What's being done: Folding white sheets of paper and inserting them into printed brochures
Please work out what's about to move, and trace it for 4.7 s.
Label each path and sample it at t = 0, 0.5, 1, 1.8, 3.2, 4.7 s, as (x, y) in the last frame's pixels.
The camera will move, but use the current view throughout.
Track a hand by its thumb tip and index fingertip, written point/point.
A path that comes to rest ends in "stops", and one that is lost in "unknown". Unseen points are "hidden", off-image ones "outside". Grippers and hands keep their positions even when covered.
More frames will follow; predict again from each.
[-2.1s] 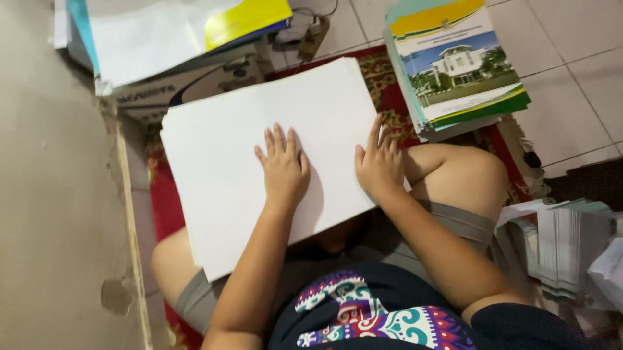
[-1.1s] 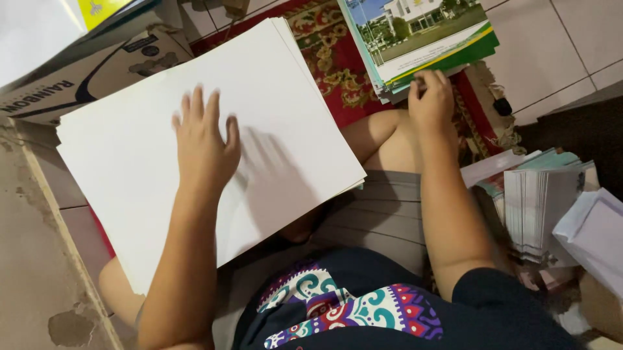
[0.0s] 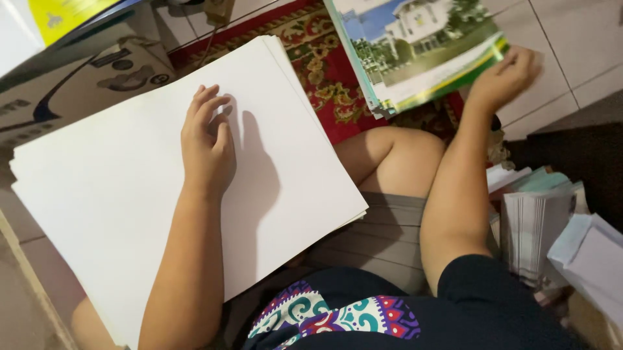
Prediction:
green and yellow printed brochure with white inside: (421, 41) (399, 97) (381, 191) (202, 212) (212, 223) (226, 200)
left hand: (216, 123)/(232, 103) (215, 124)/(229, 110) (178, 206)/(166, 182) (190, 211)/(174, 183) (300, 251)/(293, 209) (204, 202)/(185, 162)
right hand: (517, 59)/(506, 59) (485, 132)/(486, 119) (525, 142)/(506, 63) (362, 180)/(351, 159) (275, 179)/(264, 157) (331, 150)/(341, 136)

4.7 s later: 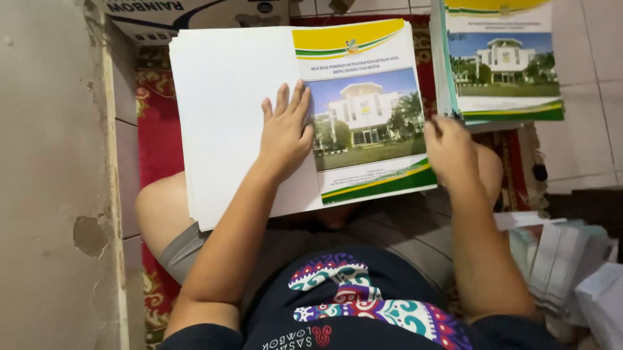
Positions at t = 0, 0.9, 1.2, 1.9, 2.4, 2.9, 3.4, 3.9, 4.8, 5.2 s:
green and yellow printed brochure with white inside: (363, 112) (362, 112) (375, 90) (300, 138) (308, 128) stops
left hand: (311, 127)/(309, 90) (316, 128)/(311, 95) (308, 123)/(308, 94) (199, 146)/(181, 92) (295, 112)/(285, 78) (295, 110)/(283, 83) (291, 110)/(279, 81) (288, 109)/(276, 81) (281, 107)/(270, 78) (280, 112)/(271, 77)
right hand: (427, 124)/(433, 119) (408, 143)/(432, 128) (444, 109)/(436, 99) (307, 162)/(306, 135) (310, 150)/(303, 120) (298, 105)/(299, 74) (293, 83)/(295, 52) (298, 108)/(300, 75) (290, 79)/(296, 49) (304, 175)/(305, 141)

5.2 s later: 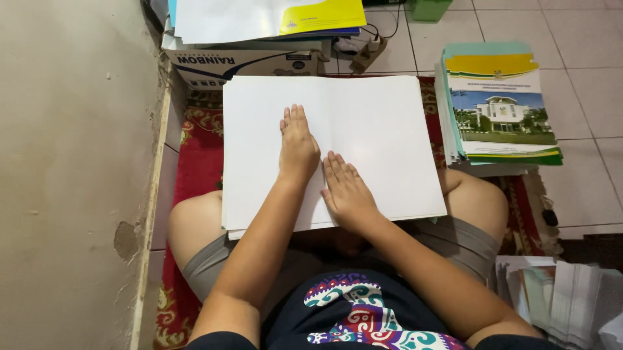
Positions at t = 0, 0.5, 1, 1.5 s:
right hand: (322, 191)/(325, 161) (312, 102)/(320, 79) (325, 166)/(325, 138) (320, 147)/(325, 120)

